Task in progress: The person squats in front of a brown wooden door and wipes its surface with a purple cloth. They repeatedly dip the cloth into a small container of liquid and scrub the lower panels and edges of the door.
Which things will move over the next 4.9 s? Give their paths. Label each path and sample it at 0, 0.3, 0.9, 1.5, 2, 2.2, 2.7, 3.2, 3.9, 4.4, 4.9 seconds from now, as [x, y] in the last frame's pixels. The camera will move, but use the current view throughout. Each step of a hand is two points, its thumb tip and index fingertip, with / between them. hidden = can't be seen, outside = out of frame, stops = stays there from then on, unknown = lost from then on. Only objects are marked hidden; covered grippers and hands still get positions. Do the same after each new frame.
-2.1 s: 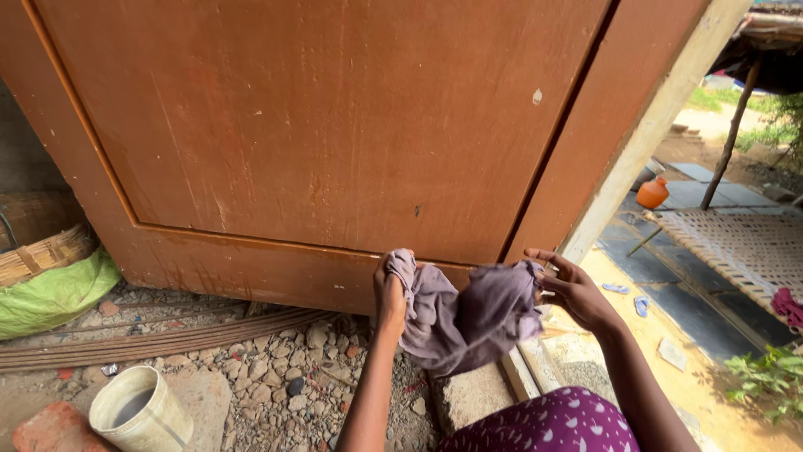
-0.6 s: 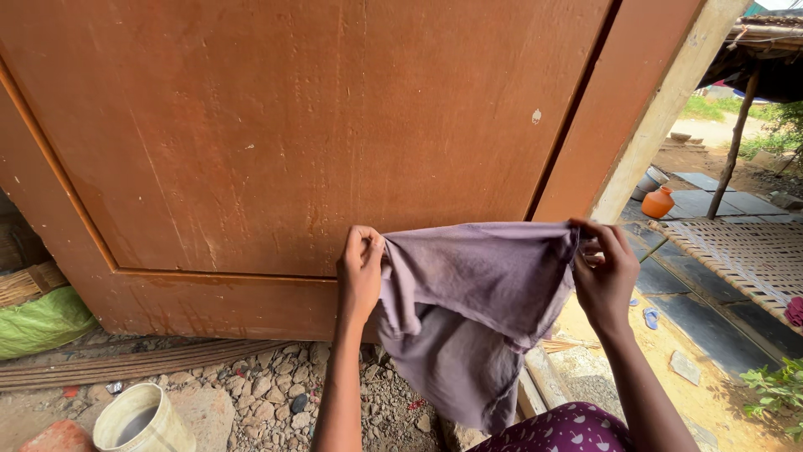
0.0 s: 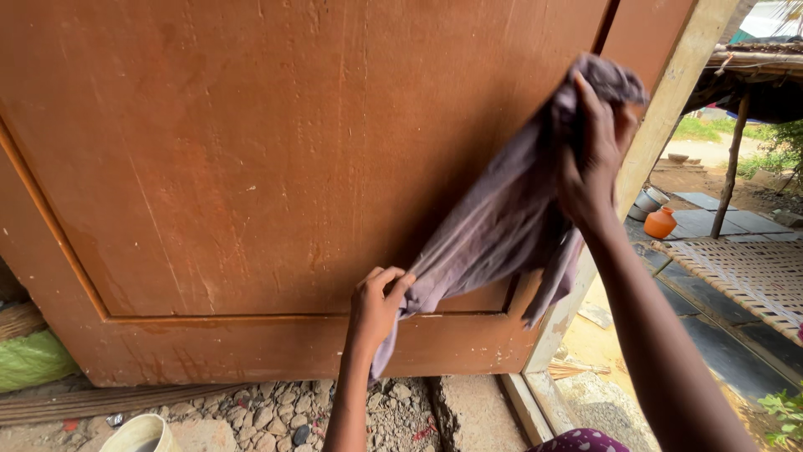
purple cloth: [514, 213] [477, 157] [446, 234] [308, 93] [455, 107] [536, 131] [544, 156] [553, 147] [482, 261] [449, 368] [472, 332]
left hand: [410, 275]/[405, 276] [414, 221]/[412, 223] [404, 244]/[402, 238] [353, 194]/[349, 170] [434, 219]/[432, 195] [476, 233]/[474, 200] [493, 247]/[498, 218] [508, 224]/[512, 202] [453, 252]/[452, 242] [437, 321]/[435, 312] [444, 332]/[442, 318]
right hand: [564, 136]/[578, 88] [496, 22]/outside [442, 165]/[466, 123] outside outside outside [552, 6]/outside outside [519, 178]/[546, 156] [490, 316]/[498, 304] [506, 264]/[521, 239]

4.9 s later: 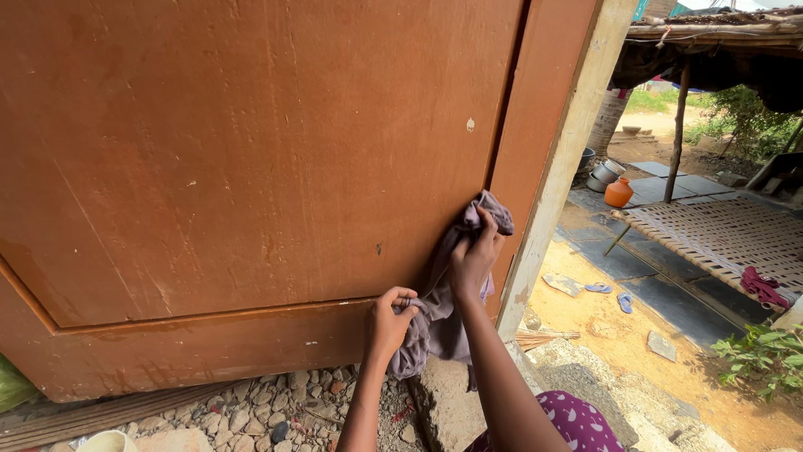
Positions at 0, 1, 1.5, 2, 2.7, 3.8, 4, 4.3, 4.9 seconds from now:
purple cloth: [442, 308] [360, 350] [362, 340] [348, 349] [369, 353] [313, 359] [301, 365] [193, 342] [291, 367]
brown wooden door: [266, 126] [266, 126] [266, 126] [266, 126] [266, 126] [266, 126] [266, 126] [266, 126] [181, 163]
left hand: [415, 311]/[412, 297] [328, 323]/[318, 315] [301, 320]/[292, 316] [298, 326]/[281, 322] [339, 331]/[328, 324] [287, 352]/[260, 351] [254, 352]/[240, 347] [206, 374]/[202, 366] [261, 364]/[276, 356]
right hand: [470, 239]/[482, 212] [392, 305]/[404, 301] [444, 296]/[454, 292] [378, 318]/[387, 300] [374, 328]/[376, 305] [317, 342]/[302, 330] [240, 353]/[227, 341] [149, 366]/[135, 351] [256, 346]/[244, 332]

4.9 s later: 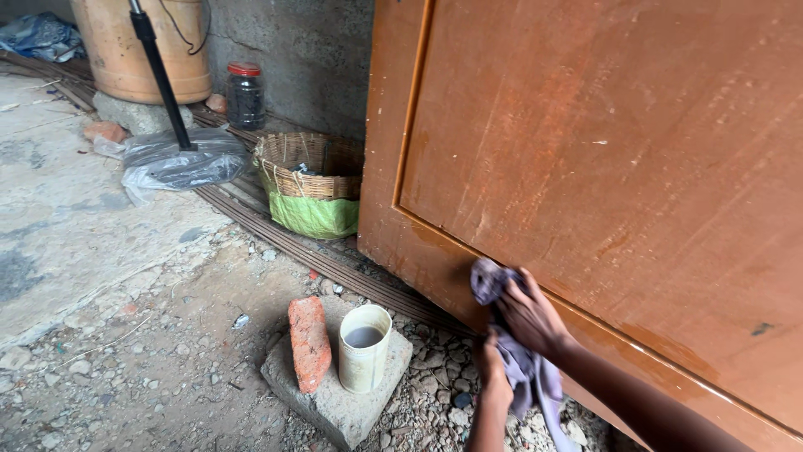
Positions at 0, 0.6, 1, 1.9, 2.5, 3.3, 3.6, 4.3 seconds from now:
purple cloth: [517, 354] [440, 298] [525, 389] [552, 388] [536, 356] [673, 296] [702, 342] [793, 179]
brown wooden door: [640, 126] [615, 122] [622, 125] [649, 126] [670, 124] outside stops
left hand: [491, 329]/[503, 331] [447, 320]/[443, 312] [533, 383]/[534, 380] [550, 384]/[548, 374] [532, 360]/[531, 358] [597, 332]/[596, 322] [638, 331]/[636, 324] [652, 304]/[650, 286]
right hand: [507, 314]/[503, 295] [412, 282]/[405, 266] [515, 351]/[511, 344] [560, 357]/[540, 339] [535, 315]/[535, 286] [732, 205]/[741, 174] [711, 222]/[734, 183] outside

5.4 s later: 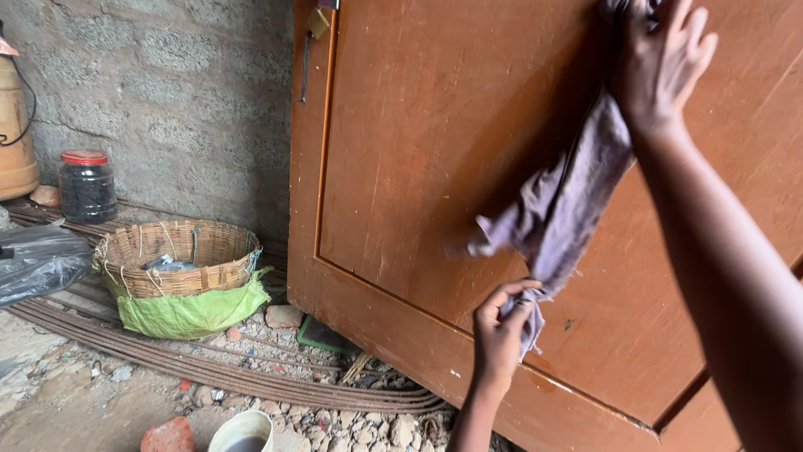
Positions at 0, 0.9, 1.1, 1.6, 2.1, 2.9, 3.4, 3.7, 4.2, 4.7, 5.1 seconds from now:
purple cloth: [571, 195] [472, 281] [569, 200] [529, 408] [660, 259] [685, 291] outside [647, 357] [584, 443] outside [649, 420]
left hand: [531, 301]/[537, 287] [456, 339]/[460, 325] [512, 311]/[517, 300] [505, 372]/[511, 362] [551, 371]/[564, 359] [544, 383]/[561, 375] [514, 400]/[522, 388] [526, 409]/[536, 396] [542, 406]/[551, 393] [549, 418]/[557, 406] [538, 425]/[549, 413]
right hand: [645, 53]/[646, 17] [475, 205]/[482, 189] [660, 64]/[669, 29] [502, 377]/[497, 354] [760, 133]/[769, 92] outside [537, 378]/[525, 351] [766, 277]/[780, 250] [616, 378]/[586, 336] [609, 393]/[582, 349] [749, 363]/[752, 313]

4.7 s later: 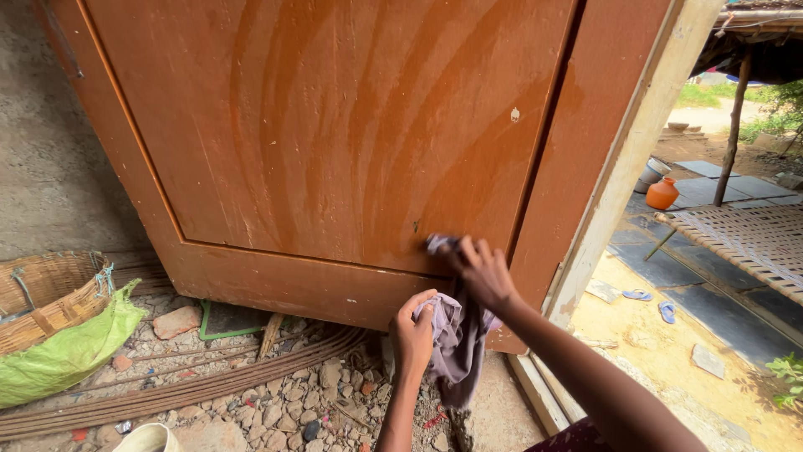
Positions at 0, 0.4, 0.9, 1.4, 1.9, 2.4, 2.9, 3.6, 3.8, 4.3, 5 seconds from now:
purple cloth: [458, 329] [495, 275] [479, 305] [483, 353] [474, 323] [443, 354] [457, 280] [450, 281] [475, 264] [433, 319] [444, 353]
left hand: [427, 306]/[432, 295] [422, 316]/[429, 303] [433, 325]/[437, 313] [448, 329]/[451, 319] [439, 339]/[444, 328] [414, 361]/[420, 351] [425, 338]/[432, 325] [421, 336]/[428, 322] [436, 338]/[444, 325] [421, 337]/[427, 326] [430, 351]/[433, 340]
right hand: [472, 268]/[443, 243] [548, 205]/[538, 166] [507, 234]/[479, 214] [485, 301]/[467, 279] [494, 283]/[485, 259] [428, 289]/[421, 275] [480, 218]/[477, 197] [477, 223]/[458, 206] [512, 188]/[507, 149] [443, 268]/[420, 249] [432, 289]/[412, 274]

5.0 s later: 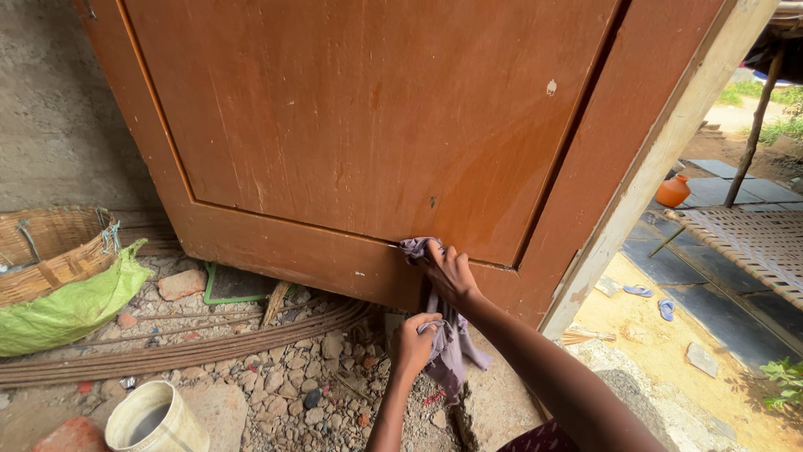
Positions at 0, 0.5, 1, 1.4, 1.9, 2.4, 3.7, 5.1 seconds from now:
purple cloth: [447, 329] [545, 158] [651, 133] [572, 254] [574, 173] [626, 85] [504, 292] [574, 101]
left hand: [433, 326]/[437, 316] [478, 270]/[483, 250] [537, 255]/[544, 236] [506, 294]/[511, 278] [491, 264]/[495, 243] [507, 226]/[513, 198] [443, 255]/[441, 239] [445, 226]/[431, 203]
right hand: [439, 265]/[419, 249] [613, 25]/outside outside [566, 204]/[557, 173] [606, 82]/[633, 33] outside [531, 229]/[561, 207] unknown

